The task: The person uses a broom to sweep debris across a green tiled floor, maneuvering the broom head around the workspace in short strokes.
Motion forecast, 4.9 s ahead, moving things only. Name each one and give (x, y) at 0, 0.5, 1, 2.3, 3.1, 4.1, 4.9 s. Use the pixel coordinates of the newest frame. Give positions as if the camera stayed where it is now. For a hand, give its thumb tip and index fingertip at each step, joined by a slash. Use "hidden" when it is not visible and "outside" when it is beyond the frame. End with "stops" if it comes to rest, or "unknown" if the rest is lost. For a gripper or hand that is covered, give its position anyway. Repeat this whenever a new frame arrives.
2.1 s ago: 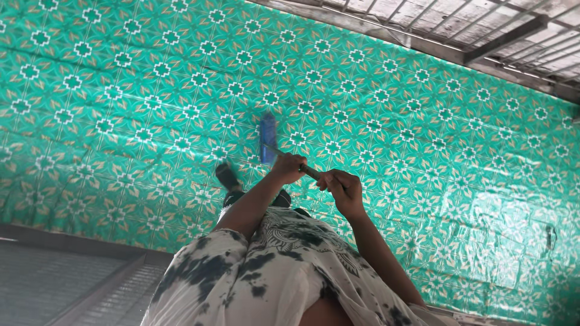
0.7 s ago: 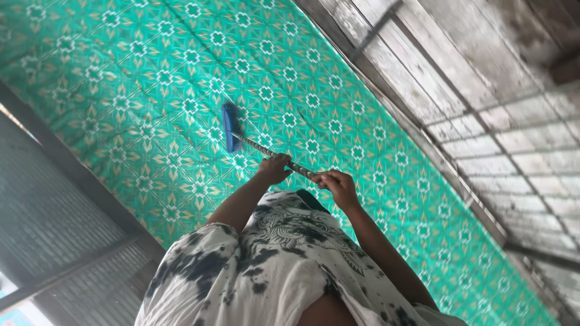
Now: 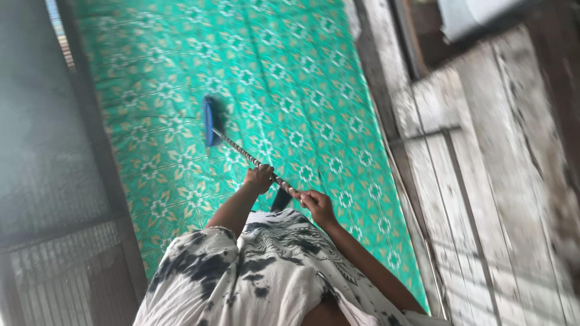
blue broom with striped handle: (243, 153) (224, 111) (176, 69) outside outside outside outside
left hand: (274, 181)/(271, 171) (258, 128)/(252, 116) (220, 75)/(215, 69) outside outside outside outside
right hand: (303, 196)/(297, 197) (287, 107)/(282, 117) (221, 20)/(225, 33) outside outside outside outside

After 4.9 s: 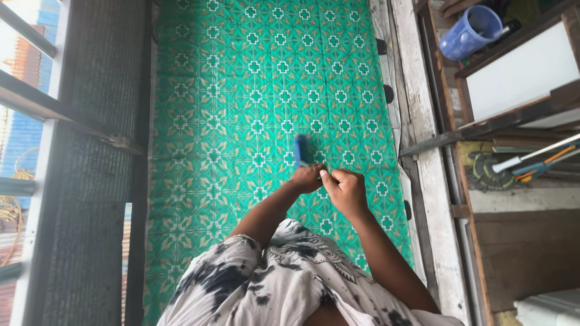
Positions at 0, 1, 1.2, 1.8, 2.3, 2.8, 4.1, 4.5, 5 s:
blue broom with striped handle: (304, 163) (251, 63) (244, 64) (249, 29) outside outside outside outside outside
left hand: (327, 179)/(324, 172) (279, 86)/(274, 80) (273, 89)/(269, 82) (271, 57)/(268, 51) (306, 5)/(301, 3) outside outside outside outside
right hand: (323, 172)/(336, 186) (270, 43)/(281, 53) (263, 40)/(271, 51) outside/(271, 5) outside outside outside outside outside

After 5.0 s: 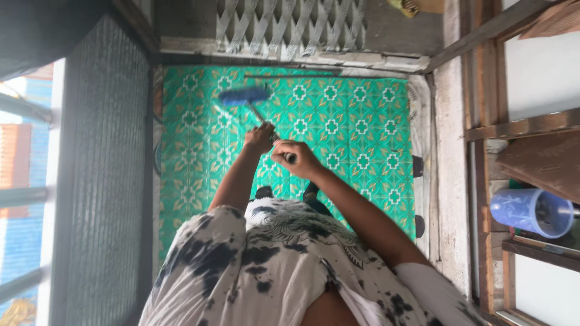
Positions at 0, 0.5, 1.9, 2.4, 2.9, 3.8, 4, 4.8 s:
blue broom with striped handle: (258, 115) (258, 180) (206, 226) (228, 137) (218, 185) (310, 164) (307, 173) (330, 173)
left hand: (277, 139)/(274, 126) (291, 176)/(287, 165) (239, 193)/(228, 192) (260, 140)/(255, 133) (255, 170)/(245, 164) (322, 179)/(324, 166) (327, 189)/(326, 177) (346, 192)/(346, 181)
right hand: (272, 157)/(274, 155) (311, 151)/(310, 159) (238, 165)/(237, 168) (256, 148)/(258, 145) (263, 155)/(263, 157) (324, 187)/(327, 184) (335, 191)/(333, 190) (360, 190)/(362, 194)

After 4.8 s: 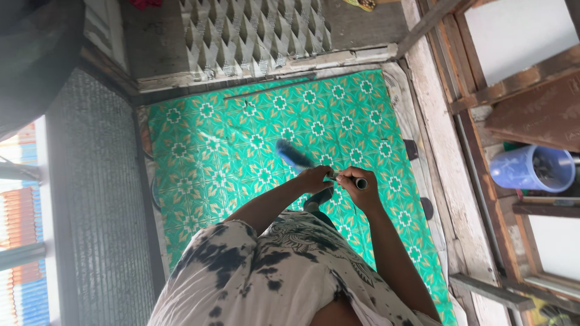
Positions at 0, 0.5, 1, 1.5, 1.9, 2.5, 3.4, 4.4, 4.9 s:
blue broom with striped handle: (311, 168) (307, 172) (293, 173) (321, 182) (337, 194) (311, 232) outside (303, 318) outside
left hand: (333, 185)/(332, 174) (323, 190)/(324, 177) (313, 185)/(309, 169) (342, 187)/(338, 175) (361, 195)/(353, 184) (343, 214)/(332, 205) outside (334, 283)/(322, 273) (275, 295)/(265, 296)
right hand: (337, 177)/(340, 181) (326, 182)/(328, 186) (300, 185)/(309, 186) (354, 190)/(356, 192) (384, 203)/(388, 206) (364, 221)/(368, 225) outside outside (286, 298)/(284, 299)

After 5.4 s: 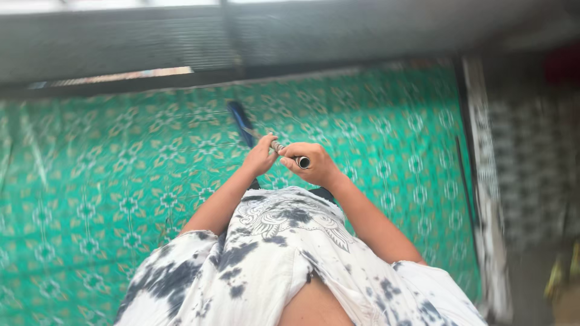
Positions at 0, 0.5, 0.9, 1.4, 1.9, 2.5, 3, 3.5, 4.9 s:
blue broom with striped handle: (260, 137) (220, 102) (194, 54) (137, 24) (108, 14) (50, 47) (85, 142) (29, 132) outside
left hand: (278, 152)/(274, 136) (252, 110)/(248, 100) (230, 71)/(225, 60) (184, 51)/(182, 43) (161, 53)/(161, 42) (114, 84)/(112, 76) (132, 174)/(140, 166) (77, 160)/(83, 151) outside
right hand: (283, 161)/(285, 157) (227, 87)/(230, 90) (187, 33)/(192, 37) outside outside (44, 47)/(45, 51) (2, 173)/(5, 175) outside outside

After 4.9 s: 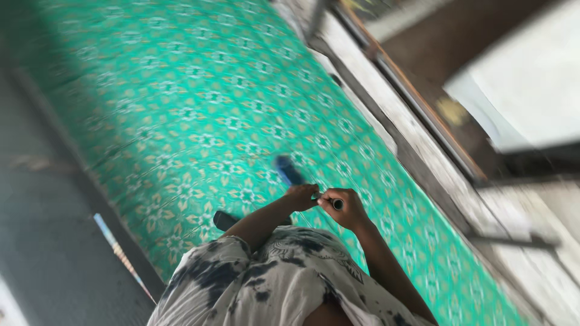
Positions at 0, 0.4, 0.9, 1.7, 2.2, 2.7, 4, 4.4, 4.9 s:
blue broom with striped handle: (304, 185) (317, 207) (284, 242) outside outside outside outside outside outside
left hand: (320, 205)/(316, 193) (337, 226)/(330, 213) (306, 259)/(304, 249) outside outside outside outside outside outside
right hand: (320, 200)/(324, 201) (352, 230)/(350, 232) (328, 276)/(326, 277) outside outside outside outside outside outside

